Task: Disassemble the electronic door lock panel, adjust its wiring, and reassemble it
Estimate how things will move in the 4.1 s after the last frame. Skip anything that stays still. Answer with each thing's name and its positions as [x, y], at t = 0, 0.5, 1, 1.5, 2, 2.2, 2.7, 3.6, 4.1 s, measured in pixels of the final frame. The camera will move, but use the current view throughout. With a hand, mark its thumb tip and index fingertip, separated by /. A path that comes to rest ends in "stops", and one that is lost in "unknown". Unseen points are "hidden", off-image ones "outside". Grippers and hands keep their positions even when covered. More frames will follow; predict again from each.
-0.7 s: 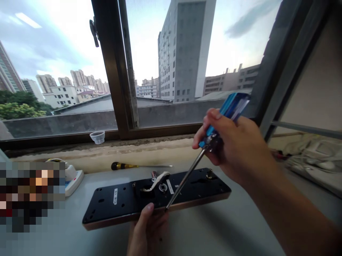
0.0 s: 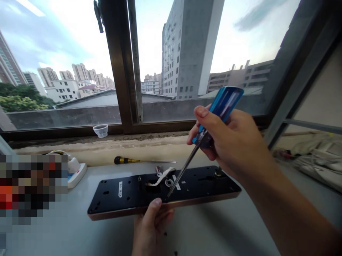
blue-handled screwdriver: [202, 139] [173, 142] [152, 148] [168, 139] [170, 142] [175, 142] [173, 145] [161, 144] [170, 143]
right hand: [198, 109]/[197, 130] [164, 106]/[158, 118] [125, 120]/[135, 118] [161, 90]/[157, 107] [161, 91]/[164, 105] [177, 73]/[170, 96] [177, 76]/[158, 105] [168, 89]/[137, 98] [178, 91]/[153, 87]

